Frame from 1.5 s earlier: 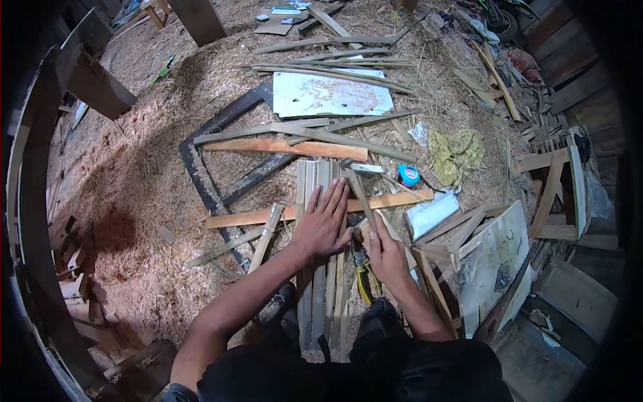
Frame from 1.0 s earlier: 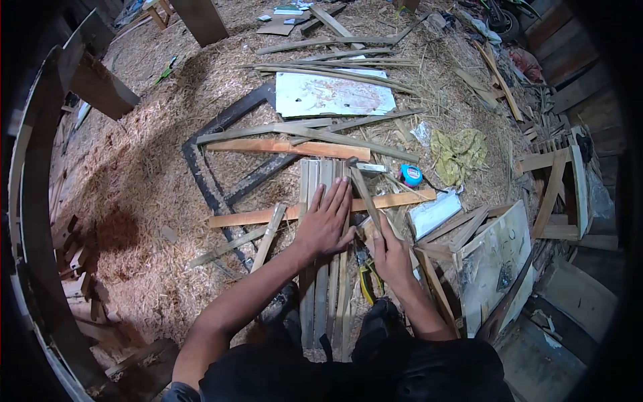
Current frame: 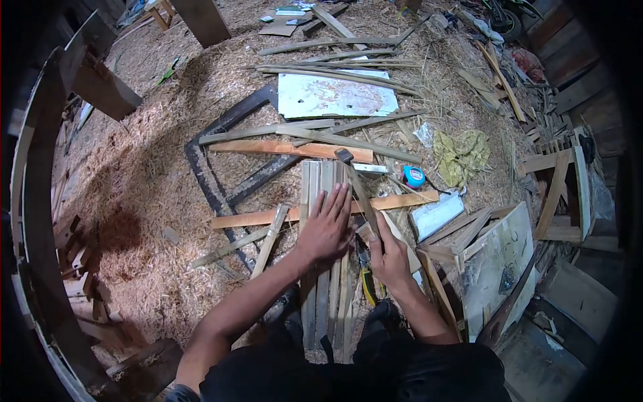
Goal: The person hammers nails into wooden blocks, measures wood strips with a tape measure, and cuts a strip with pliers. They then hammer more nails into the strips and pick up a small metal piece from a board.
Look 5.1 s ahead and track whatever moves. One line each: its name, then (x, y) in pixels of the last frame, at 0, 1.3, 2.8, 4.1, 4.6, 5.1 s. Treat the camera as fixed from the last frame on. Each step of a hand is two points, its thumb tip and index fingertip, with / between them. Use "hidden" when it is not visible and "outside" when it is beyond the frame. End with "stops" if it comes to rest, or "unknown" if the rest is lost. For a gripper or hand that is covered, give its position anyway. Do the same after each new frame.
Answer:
wooden-handled hammer: (362, 195) (335, 195) (408, 207) stops
bundle of pale wooden strips: (327, 263) (326, 258) (325, 254) (327, 244) stops
left hand: (355, 229)/(347, 193) (354, 248)/(349, 217) (311, 220)/(319, 218) (502, 253)/(510, 246) (504, 282)/(514, 274) (504, 280)/(514, 270)
right hand: (374, 236)/(379, 208) (356, 225)/(357, 200) (345, 242)/(343, 228) (519, 265)/(522, 259) (518, 282)/(518, 278) (522, 279)/(520, 275)

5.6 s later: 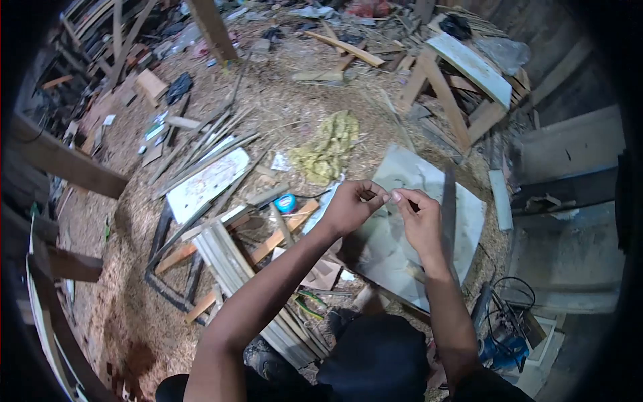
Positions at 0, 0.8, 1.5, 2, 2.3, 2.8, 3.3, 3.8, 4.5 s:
small metal nail: (391, 195) (222, 259) (289, 258) (299, 245) hidden hidden hidden hidden hidden
left hand: (386, 199)/(383, 197) (229, 255)/(228, 252) (283, 262)/(281, 259) (294, 234)/(292, 231) (384, 220)/(381, 215) (372, 211)/(371, 205) (223, 193)/(224, 193) (190, 176)/(184, 171) (164, 233)/(166, 234)
right hand: (396, 195)/(395, 192) (278, 254)/(274, 237) (295, 258)/(292, 249) (306, 256)/(305, 247) (399, 227)/(399, 219) (398, 221)/(399, 215) (234, 185)/(232, 181) (207, 166)/(207, 165) (177, 216)/(184, 215)

